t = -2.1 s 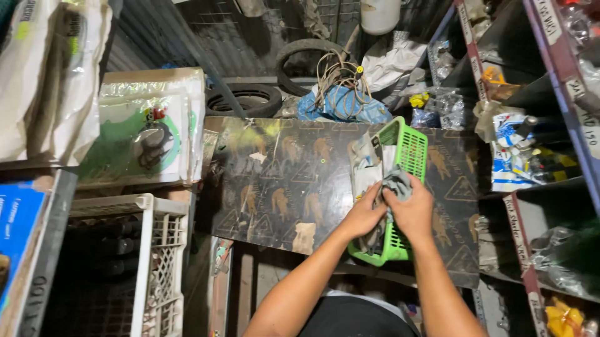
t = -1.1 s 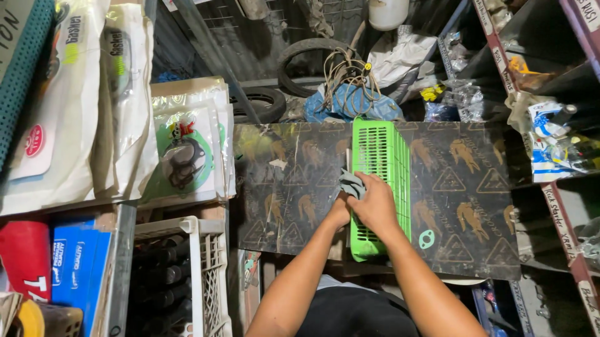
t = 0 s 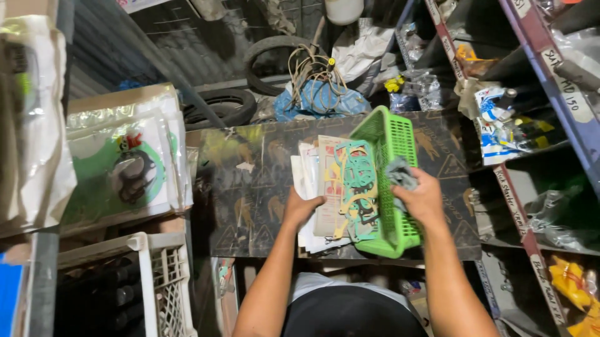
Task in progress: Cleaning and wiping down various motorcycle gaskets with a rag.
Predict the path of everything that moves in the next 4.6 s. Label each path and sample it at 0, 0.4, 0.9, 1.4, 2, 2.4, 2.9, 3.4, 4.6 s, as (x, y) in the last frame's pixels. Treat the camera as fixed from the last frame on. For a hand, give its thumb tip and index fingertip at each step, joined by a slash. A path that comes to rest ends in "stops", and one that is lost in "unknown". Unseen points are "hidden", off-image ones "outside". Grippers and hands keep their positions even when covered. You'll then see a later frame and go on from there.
green plastic basket: (392, 182) (387, 179) (386, 180) (399, 178) (417, 180) (415, 187) (426, 188) (420, 191) (420, 191)
grey rag: (400, 175) (387, 173) (401, 172) (407, 173) (465, 169) (462, 182) (404, 191) (372, 181) (383, 186)
stack of gaskets and paper packets: (336, 195) (333, 196) (333, 192) (342, 188) (347, 190) (344, 194) (341, 196) (329, 194) (336, 200)
large yellow ring gasket: hidden hidden hidden hidden hidden hidden hidden (339, 194) (361, 204)
left hand: (327, 198)/(305, 188) (321, 200)/(298, 197) (314, 195)/(289, 190) (383, 211)/(372, 176) (388, 195)/(358, 165) (381, 195)/(354, 169) (384, 207)/(358, 177) (324, 189)/(319, 177) (330, 184)/(322, 179)
right hand: (390, 189)/(396, 173) (378, 183)/(385, 168) (392, 184)/(398, 171) (393, 183)/(404, 169) (450, 178)/(457, 168) (458, 190)/(466, 178) (397, 189)/(399, 184) (364, 190)/(377, 175) (380, 186)/(387, 193)

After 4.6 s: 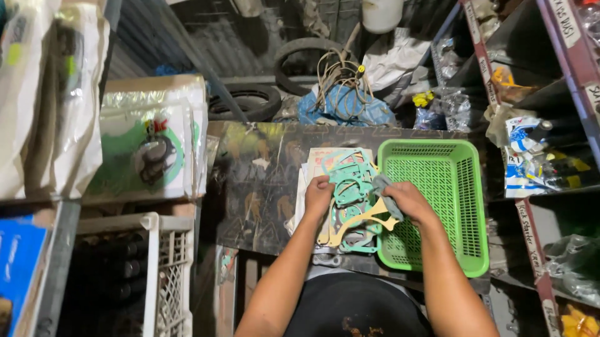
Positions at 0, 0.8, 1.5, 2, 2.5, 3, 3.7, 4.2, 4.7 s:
grey rag: (386, 194) (419, 181) (383, 166) (350, 160) (351, 174) (353, 174) (362, 169) (355, 169) (350, 168)
stack of gaskets and paper packets: (337, 200) (335, 199) (324, 199) stops
large yellow ring gasket: (361, 208) (390, 197) (347, 167) (330, 176) (331, 174) (328, 171) (329, 163) stops
left hand: (334, 184)/(328, 178) (335, 195)/(332, 189) (323, 154)/(330, 148) (318, 156)/(329, 163) (332, 164)/(335, 163) (317, 165)/(321, 165) (315, 157)/(319, 161) (318, 167)/(318, 154) (315, 161)/(320, 159)
right hand: (383, 193)/(389, 201) (415, 181)/(419, 187) (377, 172)/(383, 166) (345, 163)/(346, 144) (353, 175)/(347, 166) (353, 179)/(346, 167) (364, 176)/(353, 163) (359, 178)/(348, 165) (359, 179)/(349, 164)

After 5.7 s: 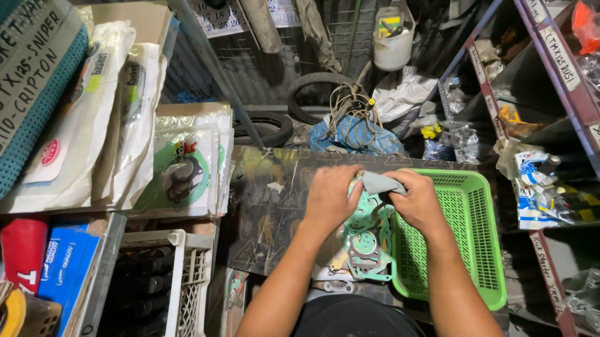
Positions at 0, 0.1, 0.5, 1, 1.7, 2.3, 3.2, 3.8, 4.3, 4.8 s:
grey rag: (381, 183) (383, 184) (424, 174) (392, 185) (384, 187) (387, 176) (396, 188) (453, 207) (428, 218) (402, 201)
large yellow ring gasket: (361, 183) (363, 185) (370, 186) (365, 191) (363, 179) (351, 139) (341, 135) (414, 148) (404, 160) (368, 150)
left hand: (359, 183)/(361, 168) (361, 176)/(362, 178) (337, 165)/(340, 171) (362, 182)/(357, 175) (352, 175)/(348, 176) (312, 151)/(304, 149) (373, 169)/(373, 167) (418, 197)/(411, 189) (422, 206)/(413, 203) (392, 206)/(380, 194)
right hand: (396, 193)/(381, 179) (396, 194)/(380, 179) (428, 176)/(427, 169) (389, 187)/(385, 186) (383, 196)/(376, 188) (382, 183)/(378, 175) (402, 185)/(396, 189) (449, 193)/(453, 199) (419, 208)/(417, 213) (394, 210)/(391, 198)

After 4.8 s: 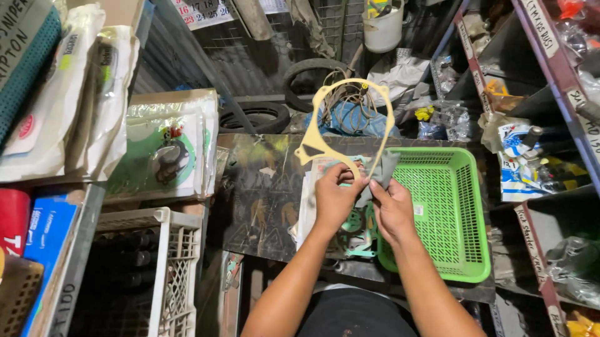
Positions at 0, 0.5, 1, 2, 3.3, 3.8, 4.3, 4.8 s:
grey rag: (381, 175) (365, 179) (401, 166) (437, 205) (401, 200) (363, 211) (340, 200) (366, 169)
large yellow ring gasket: (347, 126) (348, 126) (349, 131) (424, 154) (428, 194) stops
teal rectangular gasket: hidden hidden hidden hidden (346, 176) (343, 182) (325, 163) (338, 156)
left hand: (370, 179)/(359, 169) (353, 185)/(352, 174) (324, 187)/(327, 168) (353, 155)/(347, 140) (342, 204)/(340, 195) (335, 203)/(326, 194) (321, 173)/(330, 168) (335, 162)/(339, 165)
right hand: (372, 183)/(370, 173) (359, 182)/(360, 181) (413, 156)/(407, 163) (428, 191)/(424, 194) (392, 190)/(393, 184) (357, 205)/(359, 187) (331, 195)/(328, 192) (352, 161)/(361, 158)

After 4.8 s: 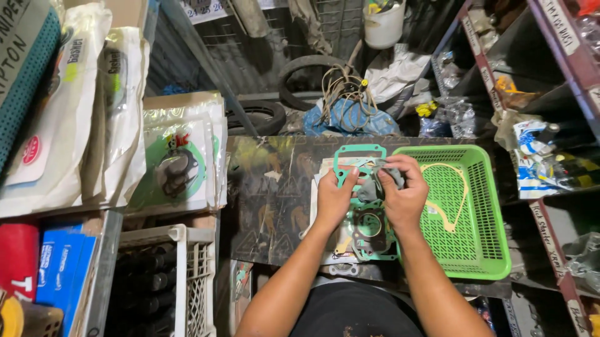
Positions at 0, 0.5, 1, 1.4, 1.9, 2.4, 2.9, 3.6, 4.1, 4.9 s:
grey rag: (391, 178) (369, 191) (377, 186) (386, 171) (371, 188) (371, 192) (365, 192) (378, 182) (380, 182) (370, 188)
teal rectangular gasket: (359, 165) (363, 157) (356, 153) (347, 150) (369, 153) (367, 148) (378, 161) (404, 160) (388, 161) (379, 167)
left hand: (354, 170)/(357, 173) (358, 162)/(361, 168) (346, 163)/(350, 161) (340, 161)/(343, 158) (365, 169)/(365, 162) (367, 170)/(372, 169) (360, 168)/(367, 176) (366, 176)/(365, 168) (371, 181)/(371, 173) (368, 170)/(368, 168)
right hand: (376, 170)/(385, 167) (363, 181)/(363, 187) (401, 181)/(410, 172) (406, 171)/(419, 164) (383, 174)/(386, 168) (375, 170)/(371, 165) (360, 185)/(357, 184) (378, 175)/(375, 172) (382, 176)/(379, 166) (369, 178)/(365, 179)

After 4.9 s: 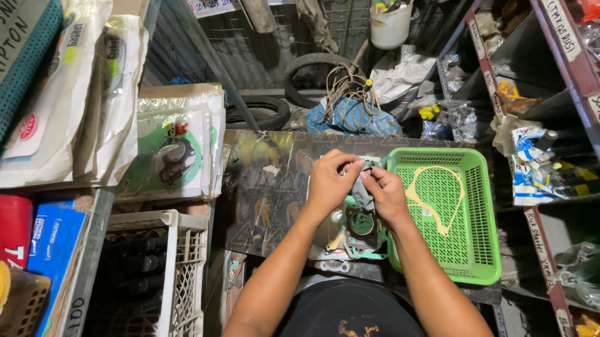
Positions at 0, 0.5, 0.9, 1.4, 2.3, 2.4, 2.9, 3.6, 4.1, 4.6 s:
grey rag: (364, 184) (364, 188) (370, 182) (358, 192) (357, 202) (355, 206) (382, 170) (407, 170) (390, 179) (411, 180)
teal rectangular gasket: (373, 164) (364, 172) (373, 163) (359, 173) (362, 171) (360, 173) (358, 174) (350, 162) (358, 176) (370, 179)
left hand: (360, 165)/(361, 163) (368, 171)/(368, 168) (361, 170)/(361, 164) (361, 172)/(360, 170) (364, 169)/(361, 170) (363, 170)/(359, 172) (365, 170)/(366, 169) (349, 152)/(351, 151) (344, 158)/(346, 155) (375, 175)/(375, 174)
right hand: (363, 174)/(360, 176) (350, 192)/(351, 197) (371, 168)/(368, 172) (350, 192)/(351, 196) (355, 198)/(352, 192) (355, 202)/(353, 199) (375, 178)/(378, 168) (423, 160)/(413, 163) (390, 173)/(391, 163) (409, 176)/(409, 167)

